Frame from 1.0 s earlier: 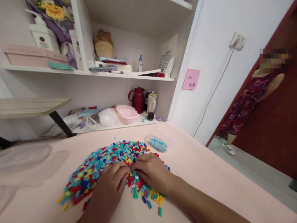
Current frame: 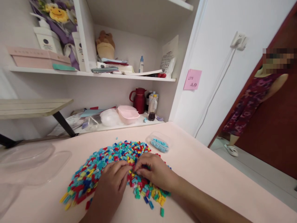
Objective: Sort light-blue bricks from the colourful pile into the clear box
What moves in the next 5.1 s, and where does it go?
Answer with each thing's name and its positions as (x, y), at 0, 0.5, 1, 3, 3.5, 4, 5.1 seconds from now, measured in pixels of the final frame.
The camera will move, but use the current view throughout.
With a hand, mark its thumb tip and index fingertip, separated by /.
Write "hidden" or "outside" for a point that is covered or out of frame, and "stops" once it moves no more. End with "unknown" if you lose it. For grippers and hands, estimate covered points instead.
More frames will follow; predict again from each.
left hand: (126, 172)/(132, 170) (127, 172)/(132, 162) (131, 175)/(133, 167) unknown
right hand: (137, 173)/(135, 174) (134, 170)/(133, 174) (133, 169)/(134, 176) (174, 142)/(170, 133) (175, 152)/(173, 143) (175, 152)/(173, 143) (193, 139)/(186, 137)

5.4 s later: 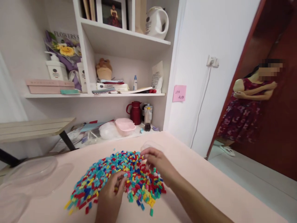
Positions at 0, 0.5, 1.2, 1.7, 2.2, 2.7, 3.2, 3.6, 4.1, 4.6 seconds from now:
small light-blue brick: (126, 175) (133, 178) (134, 177) (158, 145) hidden hidden hidden hidden hidden hidden
small light-blue brick: hidden hidden hidden hidden hidden hidden hidden (137, 175) (135, 182) (135, 180)
left hand: (126, 177)/(126, 174) (131, 183)/(131, 177) (132, 181)/(133, 174) (131, 181)/(132, 177) (130, 181)/(130, 177) (129, 181)/(132, 177) (129, 181)/(133, 178) (133, 183)/(133, 173) (135, 185)/(136, 179) (135, 185)/(136, 181)
right hand: (148, 156)/(144, 155) (133, 184)/(131, 179) (137, 178)/(137, 178) (160, 147)/(160, 148) (164, 146)/(162, 146) (142, 174)/(138, 173) (141, 177)/(138, 178) (139, 174)/(138, 175) (138, 179)/(135, 181) (139, 179)/(134, 177)

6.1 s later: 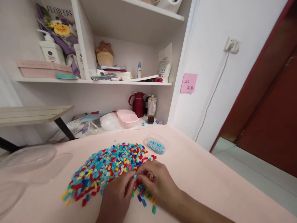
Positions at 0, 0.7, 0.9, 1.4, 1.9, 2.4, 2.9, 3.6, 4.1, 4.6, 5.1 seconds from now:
small light-blue brick: (135, 177) (135, 176) (134, 174) (132, 175) (127, 171) (131, 169) (151, 145) hidden hidden hidden hidden
left hand: (135, 179)/(136, 176) (135, 178)/(137, 175) (133, 178)/(135, 174) (130, 176)/(133, 173) (124, 175)/(127, 171) (125, 173)/(133, 169) (123, 172)/(129, 169) (120, 170)/(123, 164) (119, 170)/(123, 164) (120, 171)/(126, 168) (116, 178)/(124, 175)
right hand: (140, 177)/(138, 178) (142, 177)/(137, 178) (140, 175)/(135, 176) (135, 177)/(128, 175) (129, 173)/(125, 174) (133, 171)/(130, 172) (154, 147)/(151, 147) (164, 140)/(157, 137) (186, 187)/(178, 160) (200, 189)/(191, 171) (200, 190)/(190, 172)

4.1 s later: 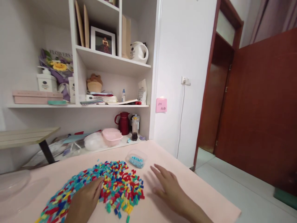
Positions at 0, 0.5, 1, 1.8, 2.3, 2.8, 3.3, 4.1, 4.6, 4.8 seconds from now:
left hand: (99, 187)/(104, 181) (100, 187)/(106, 184) (96, 193)/(104, 191) (97, 203)/(109, 199) (96, 204)/(105, 207) (96, 201)/(105, 204) (98, 197)/(106, 193) (102, 194)/(105, 191) (102, 195)/(105, 194) (102, 196)/(105, 195)
right hand: (155, 193)/(150, 170) (168, 195)/(163, 181) (168, 196)/(163, 182) (118, 190)/(113, 192) (115, 197)/(109, 198) (107, 208)/(105, 203) (114, 186)/(113, 192) (120, 187)/(119, 191) (121, 204)/(114, 202) (120, 202)/(115, 202)

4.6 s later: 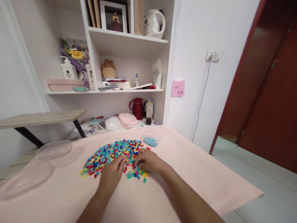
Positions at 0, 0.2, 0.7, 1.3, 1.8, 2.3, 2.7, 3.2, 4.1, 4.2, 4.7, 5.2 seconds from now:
small light-blue brick: hidden hidden (130, 157) (128, 160) (127, 160) (128, 158) (128, 158) (127, 159) (156, 132) (157, 132) hidden hidden
right hand: (140, 169)/(134, 167) (138, 168)/(134, 167) (132, 159)/(131, 159) (130, 159)/(127, 162) (130, 162)/(126, 160) (131, 161)/(128, 159) (130, 161)/(128, 159) (130, 162)/(128, 160) (158, 131)/(156, 131) (159, 133)/(157, 133) (155, 135)/(152, 133) (135, 161)/(131, 161)

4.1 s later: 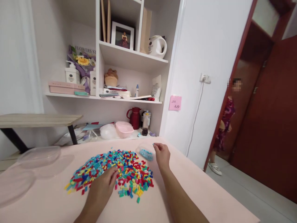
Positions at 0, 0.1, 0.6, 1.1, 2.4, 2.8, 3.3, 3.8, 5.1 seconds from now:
left hand: (114, 173)/(118, 172) (114, 173)/(117, 172) (114, 172)/(117, 172) (115, 173)/(118, 173) (116, 172)/(118, 173) (119, 173)/(121, 169) (120, 174)/(122, 172) (118, 173)/(120, 175) (118, 172)/(119, 171)
right hand: (155, 143)/(154, 143) (156, 145)/(154, 145) (153, 147)/(149, 144) (129, 174)/(126, 174) (127, 185)/(123, 182) (127, 170)/(125, 170) (124, 171)/(122, 173) (121, 175)/(121, 173) (128, 167)/(126, 166)

